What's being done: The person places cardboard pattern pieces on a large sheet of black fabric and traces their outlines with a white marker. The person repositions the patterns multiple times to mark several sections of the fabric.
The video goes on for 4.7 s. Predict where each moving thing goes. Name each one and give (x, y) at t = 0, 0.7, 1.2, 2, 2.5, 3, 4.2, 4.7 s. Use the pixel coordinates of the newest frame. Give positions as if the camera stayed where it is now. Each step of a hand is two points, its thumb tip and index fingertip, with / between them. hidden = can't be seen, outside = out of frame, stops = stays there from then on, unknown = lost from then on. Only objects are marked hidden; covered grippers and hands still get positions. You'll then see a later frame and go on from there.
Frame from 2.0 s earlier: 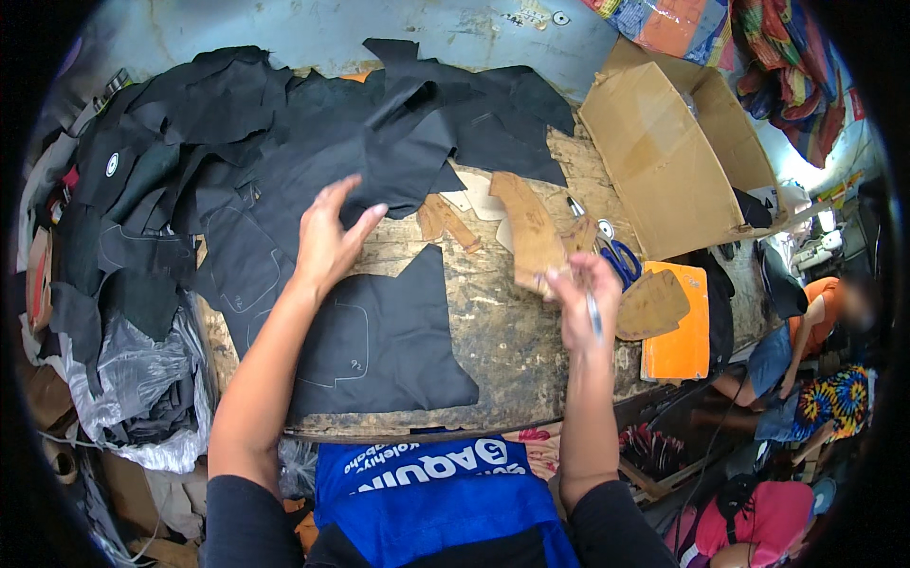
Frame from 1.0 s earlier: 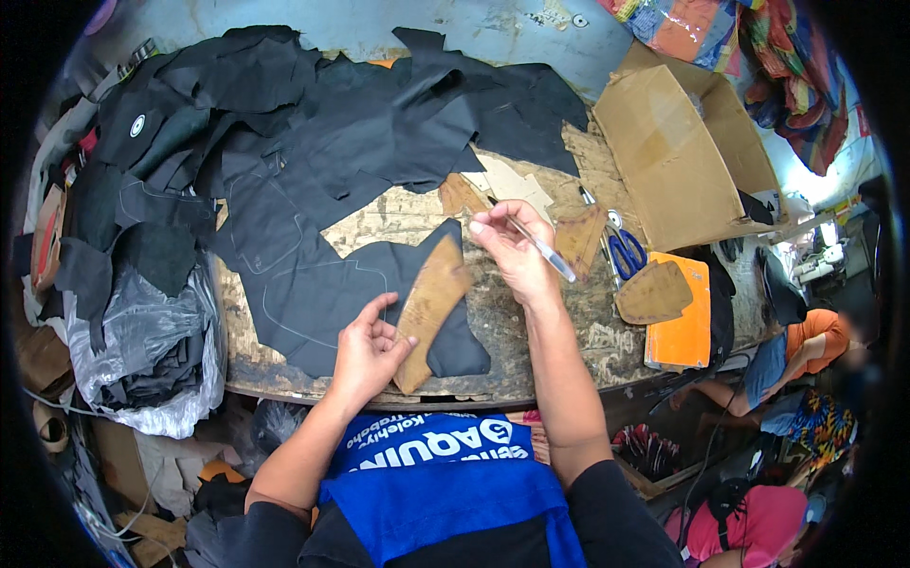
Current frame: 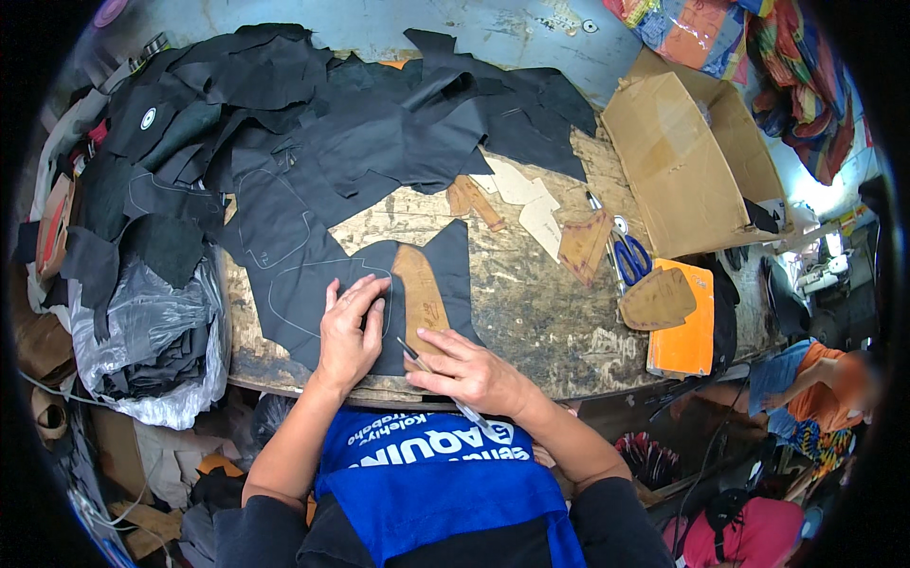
long curved cardboard pattern: (422, 302) (441, 306) (443, 304) (468, 299) (440, 296) (428, 300) (429, 298) (416, 308)
clear marking pen: (444, 386) (514, 376) (515, 379) (502, 389) (459, 356) (458, 360) (458, 357) (450, 315)
left hand: (379, 304)/(387, 283) (438, 351)/(415, 303) (438, 356)/(432, 304) (408, 292)/(389, 250) (423, 337)/(420, 286) (413, 337)/(416, 288) (414, 332)/(419, 299) (502, 388)/(478, 333)
right hand: (436, 383)/(417, 370) (480, 380)/(488, 355) (483, 377)/(490, 358) (455, 357)/(467, 325) (440, 351)/(455, 316) (437, 352)/(448, 319) (445, 343)/(448, 315) (417, 345)/(415, 340)

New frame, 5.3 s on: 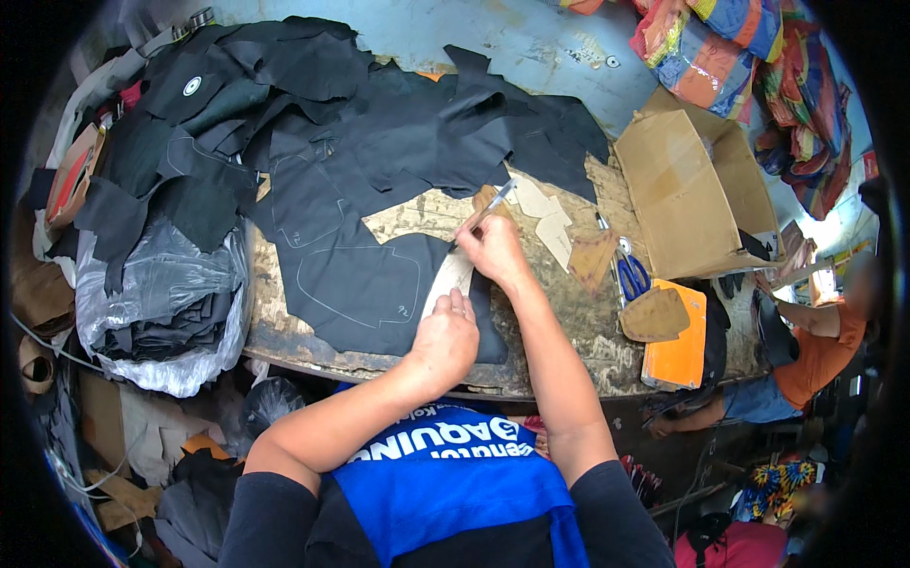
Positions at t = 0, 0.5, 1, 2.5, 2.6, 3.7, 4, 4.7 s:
long curved cardboard pattern: (449, 284) (449, 284) (449, 284) (449, 284) (453, 285) (359, 256) stops
clear marking pen: (483, 213) (535, 215) (536, 242) (541, 305) (538, 306) (496, 273) (506, 268) (504, 277)
left hand: (464, 335)/(460, 297) (453, 320)/(459, 263) (453, 321)/(461, 261) (438, 302)/(410, 245) (442, 303)/(412, 245) (342, 257)/(331, 233) stops
right hand: (457, 232)/(462, 234) (502, 216)/(499, 223) (503, 241)/(501, 251) (501, 295)/(496, 295) (498, 296)/(493, 297) (454, 270)/(455, 276) (463, 267)/(459, 275) (466, 269)/(466, 272)

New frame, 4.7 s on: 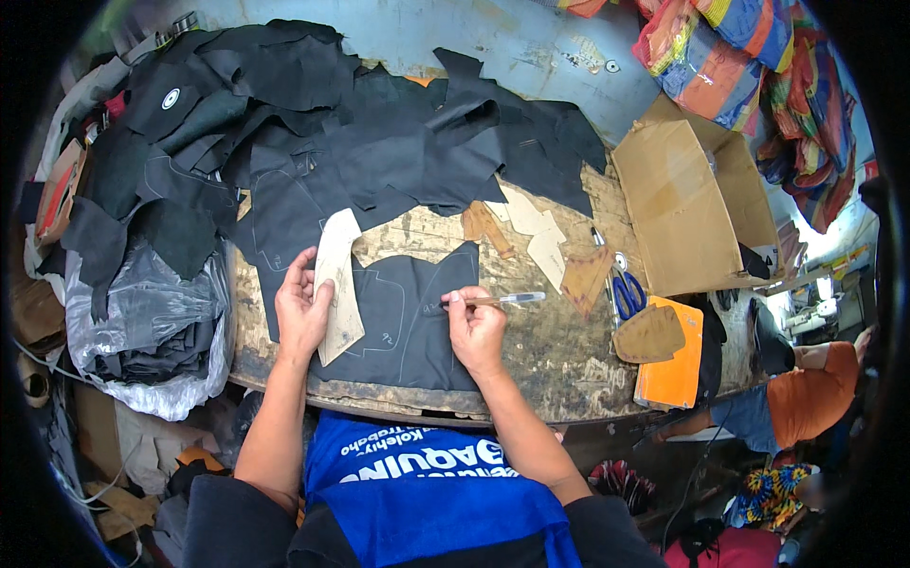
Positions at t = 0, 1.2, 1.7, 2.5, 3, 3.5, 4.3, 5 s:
long curved cardboard pattern: (337, 285) hidden (441, 323) (441, 323) (441, 323) (438, 306) (446, 317) (446, 317)
clear marking pen: (493, 300) (520, 287) (509, 318) (468, 354) (424, 393) (417, 367) (493, 334) (599, 387)
black fabric sheet with a narrow strip: (412, 156) (412, 156) (412, 156) (412, 156) (412, 156) (402, 141) (338, 181) (316, 342)
right hand: (454, 291)/(454, 294) (481, 282)/(481, 286) (471, 313)/(473, 318) (430, 366)/(432, 364) (406, 368)/(416, 346) (388, 363)/(410, 329) (461, 292)/(471, 275) (548, 341)/(572, 333)

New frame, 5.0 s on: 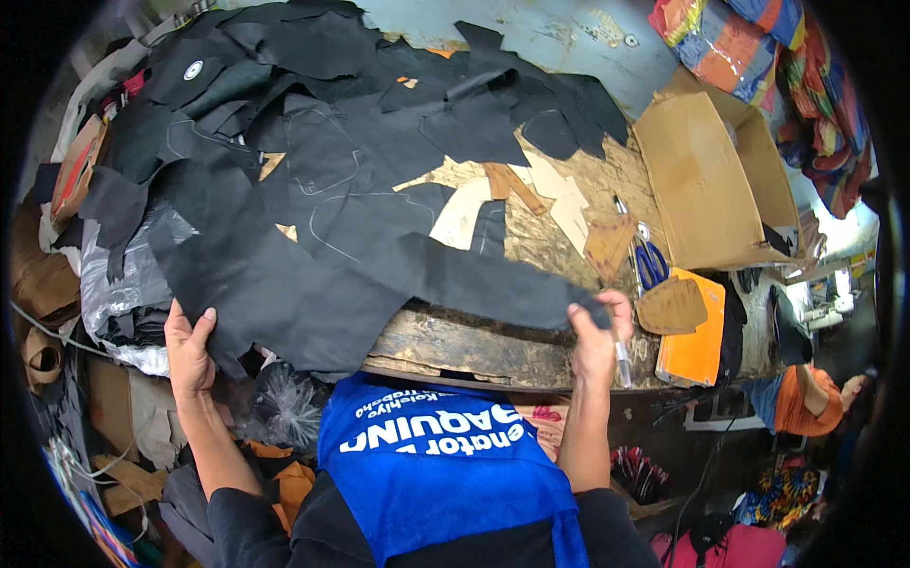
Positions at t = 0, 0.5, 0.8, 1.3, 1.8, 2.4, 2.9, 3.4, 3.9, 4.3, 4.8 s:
long curved cardboard pattern: (455, 223) (455, 223) (486, 205) (639, 268) (574, 319) (493, 323) (489, 300) (502, 289) (500, 288) (513, 301) (513, 301)
clear marking pen: (621, 355) (461, 249) (475, 206) (608, 345) (552, 389) (498, 389) (572, 349) (565, 356) (573, 356) (608, 338) (499, 276)
black fabric sheet with a narrow strip: (334, 291) (303, 297) (303, 299) (324, 303) (321, 295) (308, 288) (338, 322) stops
left hand: (211, 314)/(198, 276) (367, 308)/(345, 258) (415, 291)/(395, 265) (449, 285)/(427, 231) (408, 328)/(385, 271) (403, 308)/(408, 292) (433, 289)/(434, 265) (520, 374)/(521, 318) unknown
right hand: (570, 305)/(595, 297) (441, 242)/(481, 226) (467, 188)/(487, 181) (568, 270)/(581, 250) (512, 335)/(518, 321) (466, 363)/(498, 331) (558, 326)/(570, 322) (547, 330)/(558, 322) (560, 331)/(565, 323) (558, 304)/(551, 293) (461, 296)/(462, 293)

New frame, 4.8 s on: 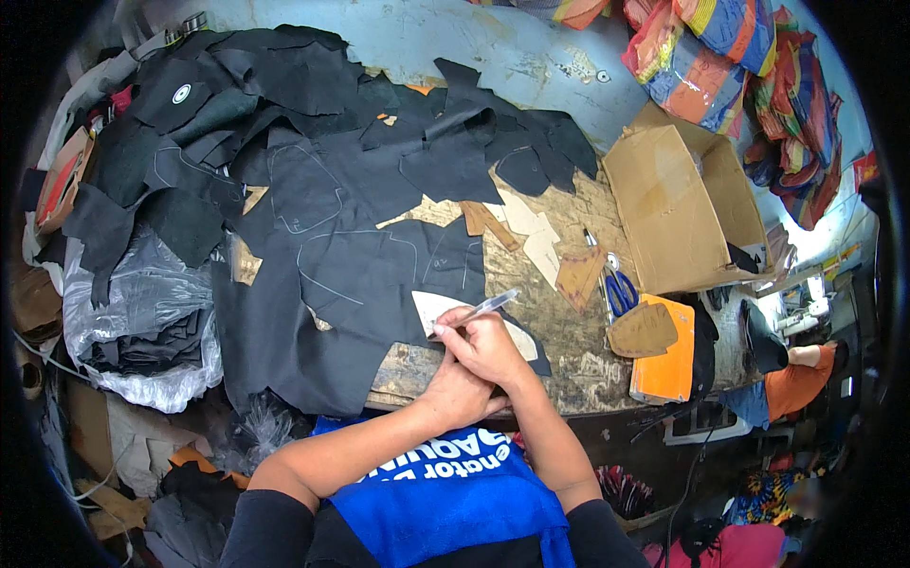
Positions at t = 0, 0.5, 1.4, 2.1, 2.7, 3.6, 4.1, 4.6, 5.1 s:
long curved cardboard pattern: (462, 315) (462, 315) (462, 315) (462, 315) (462, 315) (475, 330) (452, 373) (464, 389) (271, 325)
clear marking pen: (476, 311) (449, 269) (579, 362) (544, 354) (498, 338) (579, 334) (533, 328) (539, 330) (511, 343)
black fabric sheet with a narrow strip: (327, 362) (327, 362) (327, 362) (327, 362) (327, 362) (327, 362) (327, 362) (327, 362) (366, 344)
left hand: (508, 399)/(507, 352) (505, 394)/(507, 348) (503, 397)/(501, 345) (531, 330)/(520, 326) (519, 292)/(500, 320) (493, 386)/(493, 336) (466, 437)/(474, 385) (469, 426)/(482, 405) (252, 299)/(261, 304)
right hand: (440, 330)/(441, 328) (417, 281)/(423, 287) (548, 350)/(544, 355) (497, 353)/(497, 354) (454, 338)/(456, 336) (540, 319)/(542, 310) (494, 318)/(492, 317) (499, 319)/(498, 316) (516, 304)/(521, 304)

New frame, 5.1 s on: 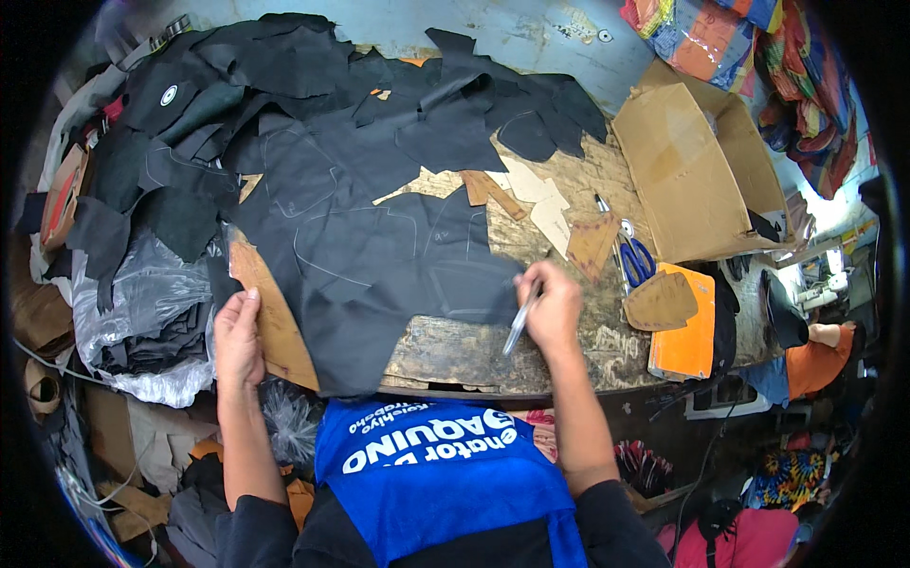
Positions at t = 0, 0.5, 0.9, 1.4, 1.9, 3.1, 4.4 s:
long curved cardboard pattern: (272, 312) (315, 306) (423, 307) (453, 296) (448, 215) (475, 286) (414, 333)
clear marking pen: (520, 318) (515, 321) (495, 377) (499, 368) (496, 369) (499, 367) (484, 303)
black fabric sheet with a narrow strip: (355, 327) (418, 292) (414, 285) stops
left hand: (251, 288)/(261, 292) (290, 289)/(278, 292) (413, 279)/(405, 272) (445, 274)/(446, 238) (422, 229)/(435, 201) (467, 267)/(463, 246) (353, 336)/(338, 305)
right hand: (524, 276)/(530, 277) (506, 290)/(516, 277) (470, 342)/(477, 335) (478, 342)/(490, 333) (479, 341)/(489, 333) (480, 340)/(489, 334) (483, 290)/(481, 291)

